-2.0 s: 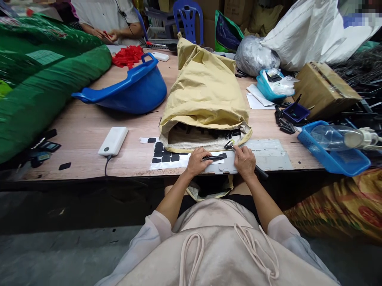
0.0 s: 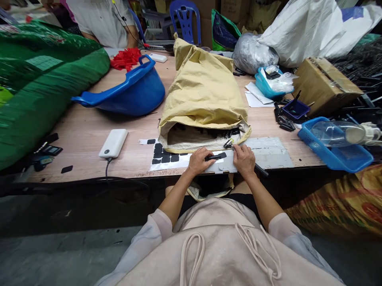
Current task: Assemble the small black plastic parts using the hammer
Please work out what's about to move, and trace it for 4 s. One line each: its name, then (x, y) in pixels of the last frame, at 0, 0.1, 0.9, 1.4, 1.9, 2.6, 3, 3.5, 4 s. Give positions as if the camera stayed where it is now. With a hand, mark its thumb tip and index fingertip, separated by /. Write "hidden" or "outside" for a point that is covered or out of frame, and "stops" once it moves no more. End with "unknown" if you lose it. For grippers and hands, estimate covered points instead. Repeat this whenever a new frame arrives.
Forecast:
small hammer with black handle: (243, 157) (243, 157) (230, 168) (234, 165) (243, 158) stops
slim black plastic part: (214, 157) (214, 157) (212, 157) (212, 157) (212, 158) (213, 162) (216, 186) hidden hidden
left hand: (214, 160)/(213, 157) (214, 160)/(213, 157) (214, 160)/(214, 157) (213, 161)/(213, 157) (212, 160)/(213, 157) (214, 164)/(215, 161) (216, 189)/(218, 185) (223, 171)/(223, 171) (213, 129)/(209, 133)
right hand: (236, 151)/(233, 145) (236, 151)/(233, 145) (223, 160)/(217, 154) (226, 160)/(220, 152) (236, 151)/(232, 145) stops

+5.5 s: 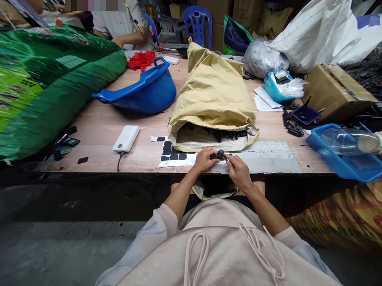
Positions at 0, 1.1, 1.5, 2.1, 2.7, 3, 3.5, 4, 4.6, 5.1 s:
small hammer with black handle: (236, 168) (249, 158) (248, 160) (248, 159) (248, 159) (248, 159) (247, 160) (248, 160) (246, 161) (237, 168)
slim black plastic part: (217, 156) (218, 158) (218, 158) (225, 178) (221, 189) hidden hidden hidden hidden hidden
left hand: (218, 160)/(217, 157) (218, 160)/(218, 157) (217, 159)/(218, 158) (226, 180)/(227, 179) (222, 195)/(225, 189) (217, 148)/(219, 147) (214, 141)/(212, 140) (218, 161)/(218, 156) stops
right hand: (228, 161)/(223, 155) (243, 152)/(238, 147) (242, 154)/(238, 147) (242, 154)/(238, 147) (242, 154)/(238, 147) (242, 153)/(238, 147) (241, 153)/(238, 147) (242, 153)/(238, 147) (239, 154)/(236, 148) (229, 162)/(224, 154)

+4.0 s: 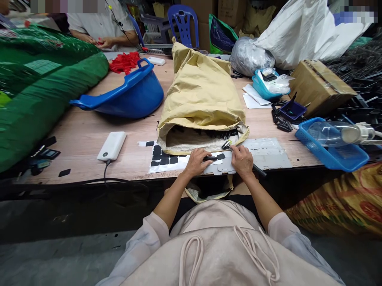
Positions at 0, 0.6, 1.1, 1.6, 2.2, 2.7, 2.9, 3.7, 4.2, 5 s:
small hammer with black handle: (241, 158) (239, 159) (230, 168) (232, 167) (243, 157) stops
slim black plastic part: hidden hidden hidden hidden hidden hidden hidden hidden (213, 136) (210, 157)
left hand: (211, 161)/(211, 157) (210, 160)/(210, 157) (210, 160)/(213, 156) (210, 160)/(213, 157) (210, 160)/(212, 157) (211, 161)/(210, 158) (211, 160)/(210, 158) (214, 192)/(217, 185) (216, 137)/(214, 137) (208, 160)/(209, 157)
right hand: (234, 152)/(231, 146) (232, 153)/(228, 147) (222, 162)/(216, 155) (224, 162)/(219, 154) (237, 151)/(232, 145) stops

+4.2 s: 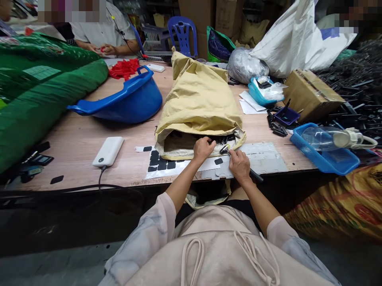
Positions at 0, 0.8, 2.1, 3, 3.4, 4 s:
small hammer with black handle: (238, 162) (239, 162) (225, 174) (241, 160) stops
slim black plastic part: (211, 141) (207, 161) (208, 162) (211, 164) (210, 165) (217, 194)
left hand: (214, 142)/(211, 141) (206, 165)/(207, 162) (211, 165)/(210, 163) (209, 166)/(210, 162) (210, 166)/(209, 163) (217, 196)/(217, 193)
right hand: (232, 156)/(229, 150) (232, 156)/(229, 150) (217, 167)/(212, 162) (235, 154)/(231, 149) (233, 155)/(230, 150) (232, 155)/(230, 150)

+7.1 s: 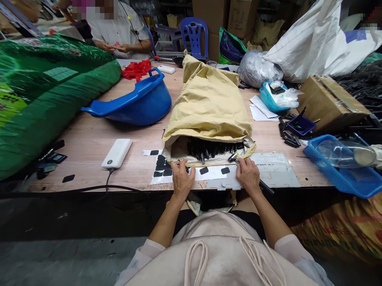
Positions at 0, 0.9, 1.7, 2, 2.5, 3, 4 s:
small hammer with black handle: (248, 172) (246, 171) (238, 185) (235, 186) (238, 186) (250, 172) (248, 171)
slim black plastic part: hidden (217, 173) (217, 172) (217, 172) (217, 172) (219, 172) (211, 197)
left hand: (192, 165)/(188, 159) (217, 175)/(218, 168) (218, 175)/(216, 172) (219, 174)/(216, 172) (218, 175)/(216, 172) (218, 175)/(216, 172) (212, 198)/(213, 193)
right hand: (240, 164)/(238, 159) (239, 164)/(237, 159) (229, 177)/(225, 170) (225, 178)/(220, 169) (228, 178)/(223, 171) (244, 163)/(239, 157) (240, 163)/(238, 157)

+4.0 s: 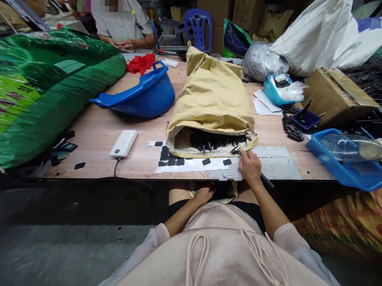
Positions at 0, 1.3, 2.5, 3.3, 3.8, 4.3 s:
small hammer with black handle: (249, 164) (248, 164) (243, 173) (240, 174) (249, 162) (245, 159)
slim black plastic part: hidden (219, 164) (221, 163) (219, 163) (220, 163) (222, 187)
left hand: (214, 190)/(214, 186) (218, 166)/(218, 164) (218, 166)/(218, 162) (218, 166)/(219, 163) (218, 166)/(218, 163) (222, 189)/(223, 185)
right hand: (242, 156)/(240, 150) (242, 157)/(240, 150) (233, 165)/(229, 157) (231, 167)/(225, 159) (240, 154)/(235, 147) (238, 154)/(233, 148)

